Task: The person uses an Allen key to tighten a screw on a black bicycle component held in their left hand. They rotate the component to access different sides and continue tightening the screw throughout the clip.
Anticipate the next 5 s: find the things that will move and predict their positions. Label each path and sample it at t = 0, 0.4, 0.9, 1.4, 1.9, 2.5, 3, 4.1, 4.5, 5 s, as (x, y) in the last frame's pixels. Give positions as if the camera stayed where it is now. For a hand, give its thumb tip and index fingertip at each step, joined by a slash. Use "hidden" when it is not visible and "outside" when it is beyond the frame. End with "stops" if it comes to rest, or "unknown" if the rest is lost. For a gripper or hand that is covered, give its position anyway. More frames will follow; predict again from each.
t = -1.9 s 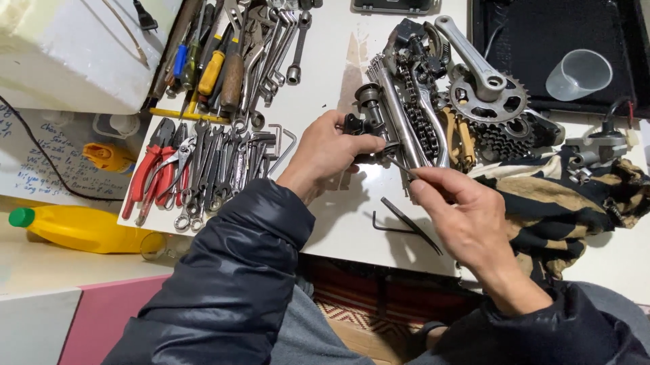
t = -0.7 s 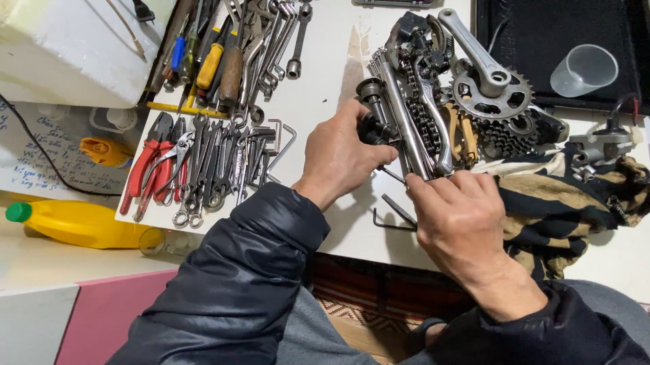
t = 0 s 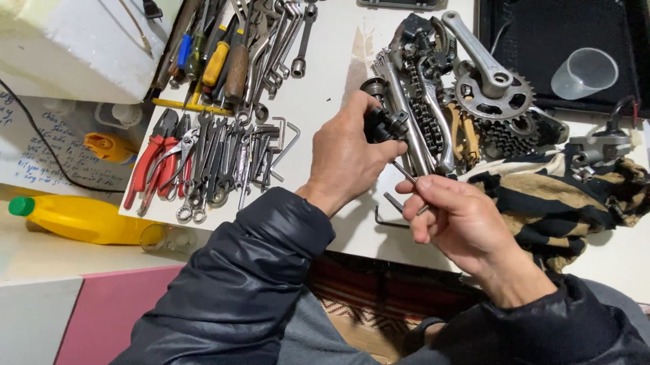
black bicycle component: (385, 126) (375, 122) stops
right hand: (422, 183)/(402, 187) (394, 213)/(406, 172) (436, 171)/(416, 174) (421, 182)/(427, 173) (417, 190)/(410, 170) (407, 201)/(411, 188) (440, 180)/(435, 167) (403, 213)/(403, 181) (441, 175)/(427, 173) (417, 198)/(419, 182)

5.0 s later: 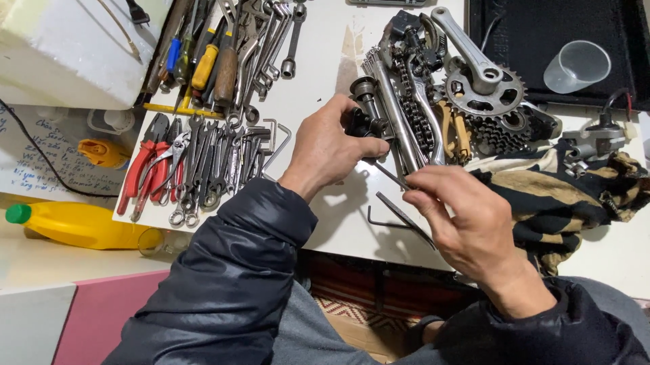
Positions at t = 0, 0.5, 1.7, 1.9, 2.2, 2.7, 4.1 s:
black bicycle component: (363, 124) (365, 126) (368, 122) (372, 123) (371, 122) (376, 128) (391, 128)
long steel Allen key: (394, 177) (397, 178) (400, 178) (407, 176) (427, 166) (413, 172) (429, 158)
left hand: (387, 148)/(365, 121) (387, 151)/(364, 121) (389, 149)/(364, 118) (394, 147)/(370, 120) (394, 143)/(365, 103) (392, 150)/(382, 128) (407, 154)/(404, 112)
right hand: (405, 198)/(407, 181) (413, 183)/(396, 171) (432, 170)/(418, 183) (444, 164)/(433, 177) (443, 167)/(449, 177) (417, 192)/(410, 164) (443, 178)/(415, 159)

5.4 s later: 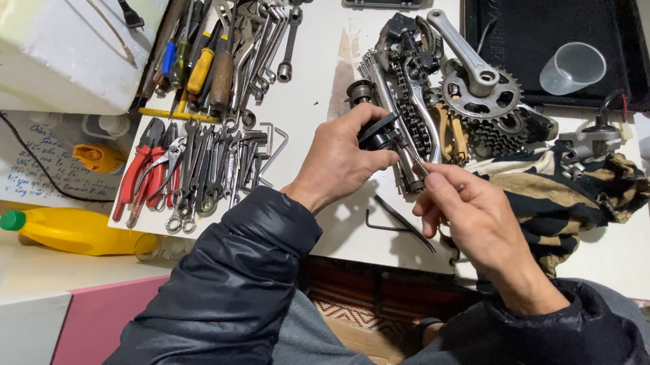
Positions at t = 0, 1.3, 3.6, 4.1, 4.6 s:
right hand: (434, 177)/(414, 169) (407, 204)/(420, 158) unknown

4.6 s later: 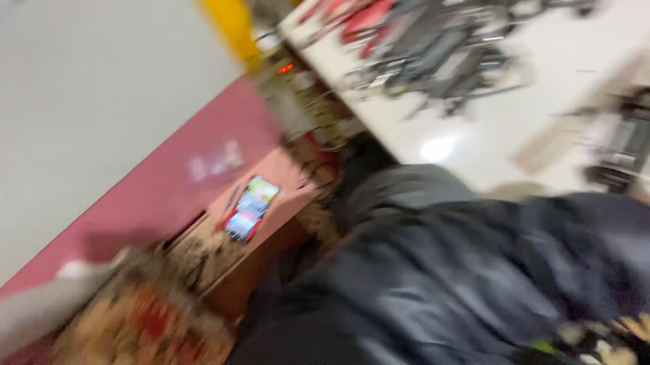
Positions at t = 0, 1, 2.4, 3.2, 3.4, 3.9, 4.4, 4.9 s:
right hand: (601, 231)/(613, 217) outside outside outside outside outside outside outside

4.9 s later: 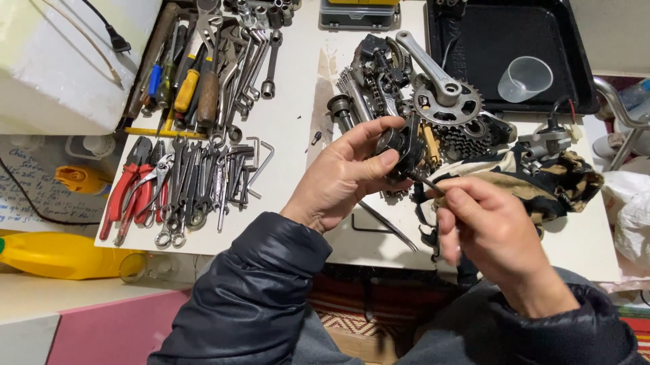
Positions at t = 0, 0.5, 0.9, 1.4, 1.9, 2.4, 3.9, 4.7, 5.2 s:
black bicycle component: (402, 150) (389, 141) (397, 148) (392, 140) (386, 133) (394, 147) (395, 146) (376, 145) (367, 151)
long steel Allen key: (432, 186) (436, 171) (445, 187) (438, 173) (443, 169) (446, 186) (441, 186) (381, 207) (376, 214)
left hand: (396, 157)/(403, 124) (382, 147)/(385, 119) (389, 157)/(395, 127) (381, 147)/(388, 118) (375, 141)/(380, 113) (385, 153)/(390, 124) (389, 157)/(394, 123) (370, 130)/(371, 122) (389, 149)/(374, 121)
right hand: (452, 194)/(433, 192) (442, 203)/(454, 170) (471, 178)/(452, 176) (457, 184)/(459, 176) (452, 212)/(461, 171) (482, 168)/(454, 177) (461, 190)/(433, 197) (396, 213)/(393, 213) (388, 217)/(393, 218)

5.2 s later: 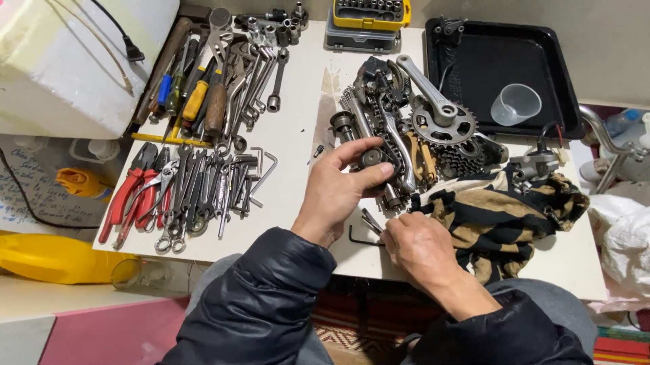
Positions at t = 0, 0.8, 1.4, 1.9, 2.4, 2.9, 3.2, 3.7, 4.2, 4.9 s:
black bicycle component: (373, 166) (403, 183) (416, 185) (421, 203) (414, 200) (419, 184) (416, 202) (408, 206) (411, 203) (406, 209)
long steel Allen key: (377, 227) (391, 236) stops
left hand: (394, 165)/(380, 138) (410, 194)/(408, 158) (400, 169)/(397, 148) (425, 180)/(419, 175) (417, 192)/(408, 177) (424, 199)/(419, 166) (435, 177)/(412, 162) (411, 168)/(406, 180) (403, 166)/(418, 180) (401, 168)/(414, 183)
right hand: (387, 231)/(392, 232) (406, 205)/(425, 162) (440, 189)/(427, 169) (443, 185)/(418, 186) (439, 187)/(421, 175) (453, 179)/(404, 184) (401, 222)/(403, 199) (394, 228)/(421, 185) (408, 224)/(424, 192) (412, 228)/(417, 202)

